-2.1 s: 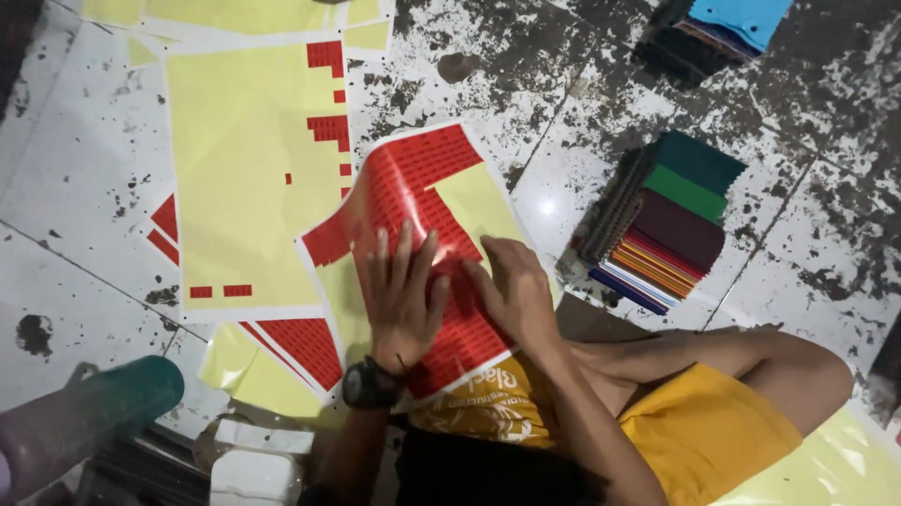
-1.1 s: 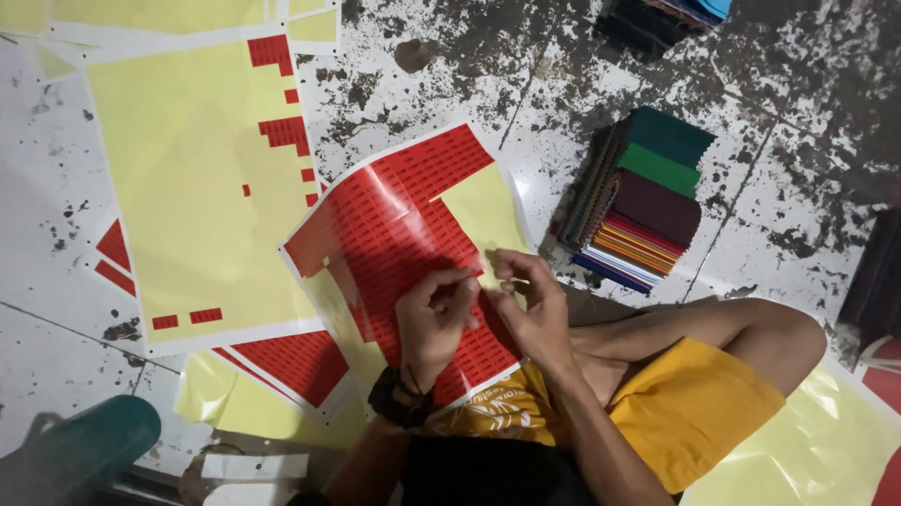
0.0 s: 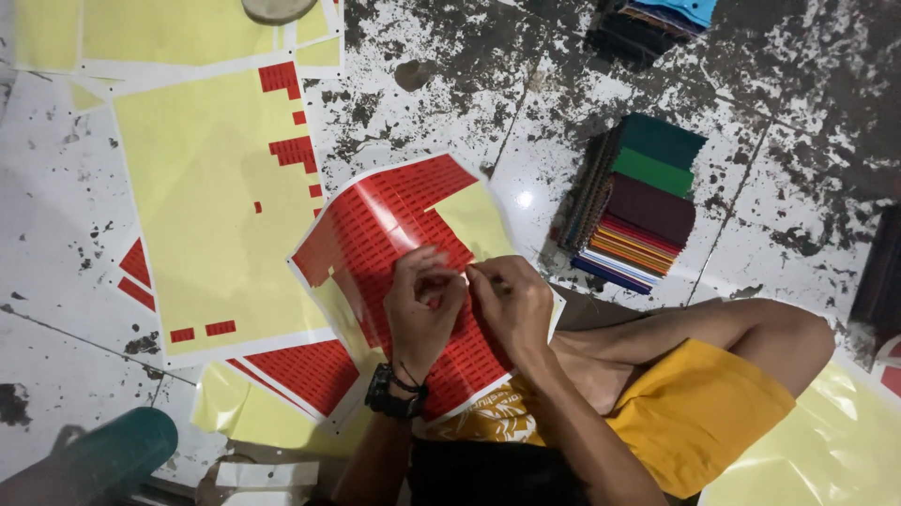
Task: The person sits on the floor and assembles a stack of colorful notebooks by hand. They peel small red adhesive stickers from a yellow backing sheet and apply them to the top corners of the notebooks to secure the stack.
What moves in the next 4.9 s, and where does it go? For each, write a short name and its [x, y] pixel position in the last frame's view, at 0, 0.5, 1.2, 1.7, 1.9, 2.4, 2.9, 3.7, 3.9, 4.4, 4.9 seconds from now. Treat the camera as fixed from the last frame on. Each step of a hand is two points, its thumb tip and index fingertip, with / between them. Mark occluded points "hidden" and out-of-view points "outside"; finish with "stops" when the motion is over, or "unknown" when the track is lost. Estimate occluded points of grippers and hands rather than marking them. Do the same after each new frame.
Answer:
small red sticker: hidden hidden hidden hidden hidden hidden hidden hidden hidden [676, 224] [667, 137]
small red sticker: hidden hidden hidden hidden hidden [416, 315] [420, 311] [425, 284] [484, 272] hidden hidden
left hand: [458, 276]/[435, 247] [452, 274]/[423, 240] [433, 265]/[409, 235] [452, 275]/[400, 228] [398, 264]/[392, 226] [384, 261]/[383, 231] [389, 262]/[389, 233] [385, 234]/[377, 208] [449, 218]/[444, 194] [655, 201]/[660, 229] [627, 158]/[628, 138]
right hand: [470, 272]/[476, 268] [462, 268]/[473, 258] [454, 261]/[466, 252] [457, 294]/[461, 266] [462, 302]/[451, 288] [455, 257]/[474, 241] [451, 255]/[460, 248] [478, 280]/[478, 287] [498, 289]/[511, 278] [685, 237]/[685, 229] [680, 144]/[675, 148]

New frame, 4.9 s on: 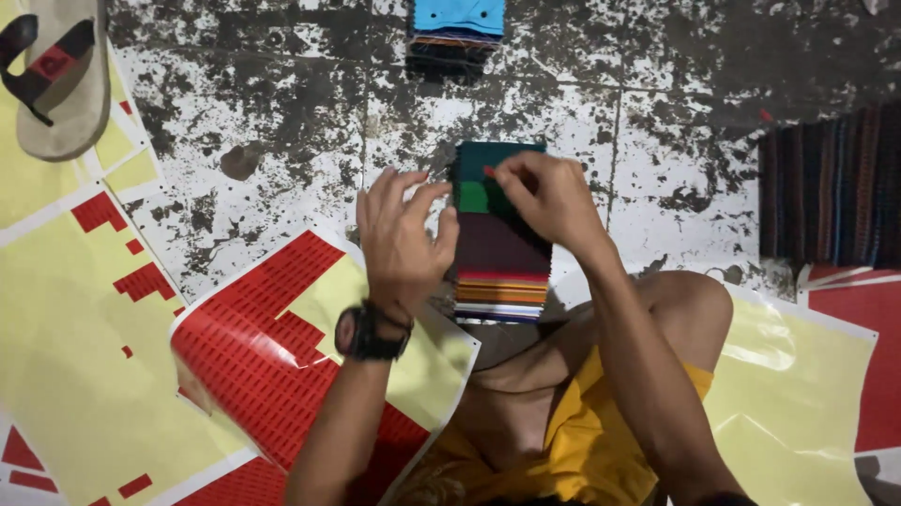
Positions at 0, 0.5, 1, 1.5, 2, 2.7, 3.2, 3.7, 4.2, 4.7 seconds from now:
small red sticker: [489, 171] [472, 153] [473, 155] hidden hidden hidden hidden hidden hidden hidden
small red sticker: hidden hidden hidden [455, 157] [469, 155] [476, 154] hidden hidden hidden hidden
small red sticker: hidden hidden hidden hidden hidden hidden [439, 145] [467, 175] [471, 153] [473, 152]
left hand: [449, 211]/[447, 188] [450, 172]/[462, 163] [445, 174]/[460, 150] [440, 179]/[447, 128] [447, 173]/[458, 127] [449, 164]/[465, 156] [426, 166]/[433, 152] [453, 173]/[463, 149] [443, 174]/[462, 161] [448, 175]/[465, 161]
right hand: [501, 178]/[500, 181] [484, 158]/[483, 159] [491, 159]/[490, 150] [491, 211]/[492, 196] [483, 157]/[482, 161] [494, 161]/[491, 146] [493, 159]/[499, 164] [481, 178]/[479, 179] [479, 156]/[479, 159] [493, 155]/[493, 150]

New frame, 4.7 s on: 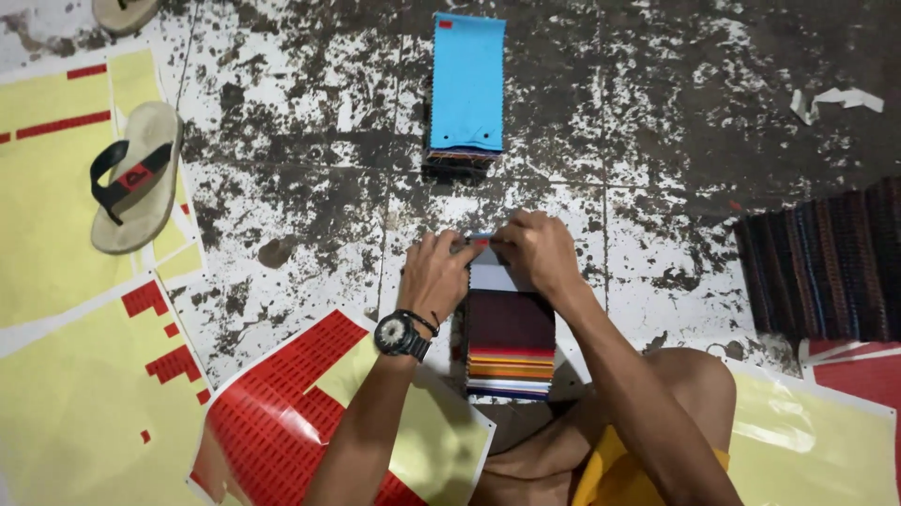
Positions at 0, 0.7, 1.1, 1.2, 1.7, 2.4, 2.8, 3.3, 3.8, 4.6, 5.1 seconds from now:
small red sticker: hidden [483, 262] [479, 244] [481, 244] [480, 245] hidden hidden hidden hidden hidden hidden
small red sticker: hidden [467, 275] hidden hidden hidden [470, 273] [482, 260] [483, 246] hidden hidden hidden
small red sticker: hidden [459, 291] hidden hidden hidden [461, 289] hidden hidden hidden [484, 269] [486, 247]
left hand: [460, 262]/[475, 250] [468, 241]/[476, 224] [452, 254]/[470, 245] [456, 258]/[474, 248] [456, 259]/[471, 247] [475, 234]/[479, 227] [447, 224]/[451, 217] [462, 255]/[477, 251] [450, 258]/[464, 246] [460, 219]/[466, 210] [465, 254]/[477, 249]
right hand: [499, 244]/[499, 241] [492, 269]/[490, 267] [488, 248]/[489, 251] [487, 248]/[489, 251] [496, 249]/[496, 240] [490, 282]/[484, 276] [495, 268]/[490, 265] [485, 255]/[490, 260] [505, 243]/[509, 249] [497, 274]/[491, 272] [492, 254]/[491, 255]

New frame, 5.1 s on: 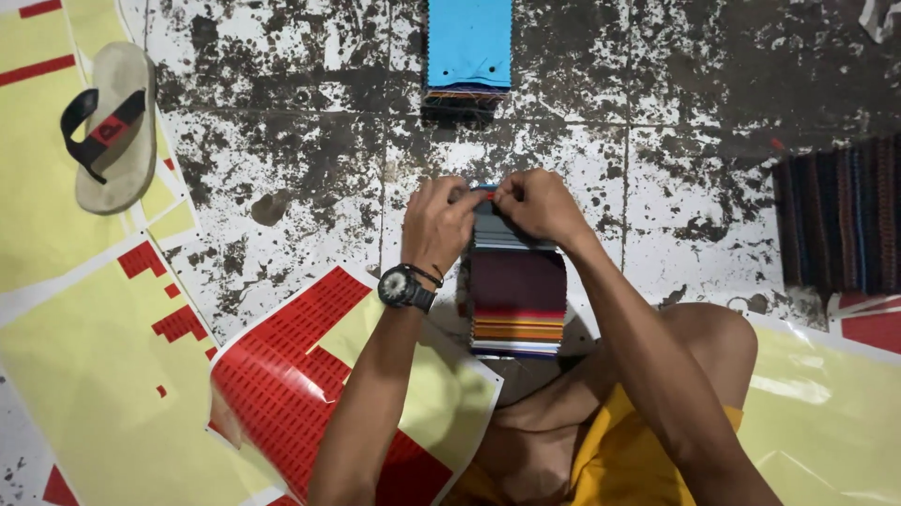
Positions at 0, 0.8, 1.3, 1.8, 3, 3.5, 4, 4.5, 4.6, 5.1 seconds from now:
red sticker sheet with yellow backing: [352, 391] [352, 391] [352, 391] [352, 391] [319, 439] [287, 468] [311, 459] [303, 466] [303, 466] [312, 454]
left hand: [465, 205]/[478, 199] [469, 201]/[485, 194] [489, 234]/[500, 221] [422, 269]/[438, 251] [312, 425]/[304, 413] [307, 443]/[293, 424] [286, 443]/[303, 428] [307, 433]/[293, 415] [303, 433]/[287, 417] [279, 443]/[260, 428]
right hand: [495, 204]/[494, 205] [519, 238]/[520, 233] [500, 257]/[522, 270] [510, 270]/[509, 248] [332, 415]/[341, 389] [330, 435]/[329, 421] [326, 415]/[336, 388] [339, 440]/[322, 419] [324, 426]/[323, 393] [315, 417]/[327, 394]

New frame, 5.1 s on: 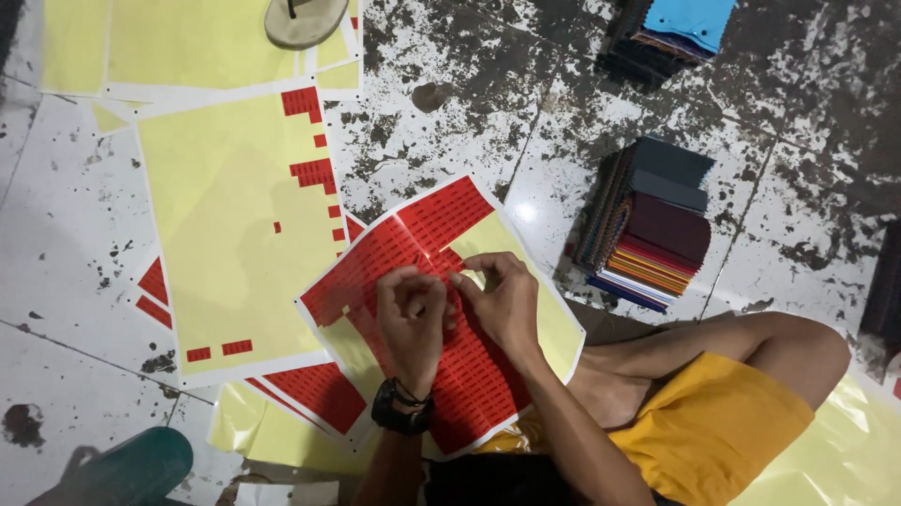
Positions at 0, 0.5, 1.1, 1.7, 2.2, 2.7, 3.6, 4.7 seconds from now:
red sticker sheet with yellow backing: [438, 312] [439, 317] [440, 320] [442, 322] [441, 318] [445, 312] [450, 312] [460, 324]
left hand: [438, 283]/[420, 265] [437, 280]/[404, 252] [435, 279]/[411, 255] [432, 282]/[409, 263] [433, 277]/[400, 260] [424, 281]/[394, 268] [422, 281]/[397, 269] [488, 295]/[484, 283]
right hand: [452, 281]/[466, 266] [454, 271]/[468, 255] [448, 271]/[465, 256] [457, 279]/[459, 267] [446, 272]/[458, 251] [443, 270]/[447, 256] [458, 265]/[457, 261] [520, 324]/[514, 315]

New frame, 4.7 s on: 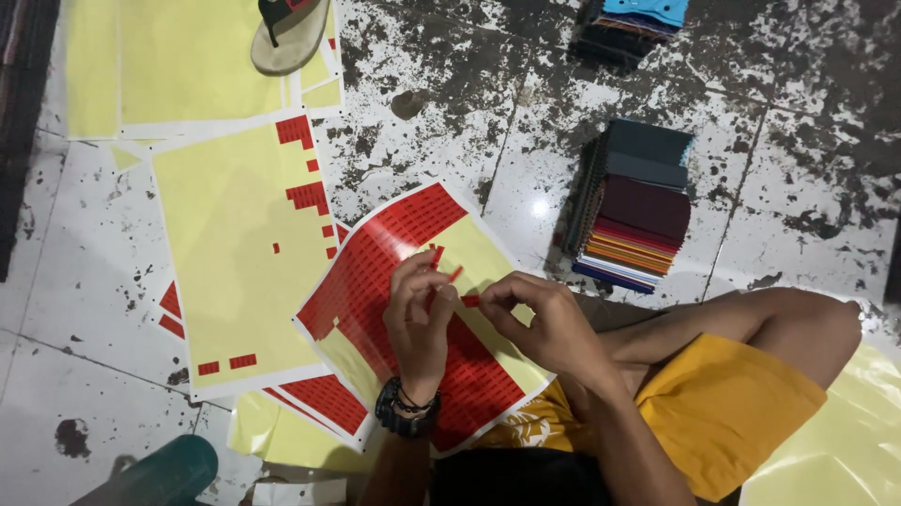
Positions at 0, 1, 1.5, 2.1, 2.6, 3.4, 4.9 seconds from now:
left hand: [454, 286]/[451, 275] [421, 280]/[424, 236] [428, 257]/[446, 227] [420, 265]/[424, 231] [408, 277]/[405, 246] [440, 265]/[409, 242] [458, 263]/[458, 244]
right hand: [486, 312]/[479, 304] [475, 342]/[464, 338] [449, 327]/[455, 323] [449, 334]/[445, 315] [457, 332]/[456, 326] [465, 339]/[455, 332] [461, 336]/[452, 333]

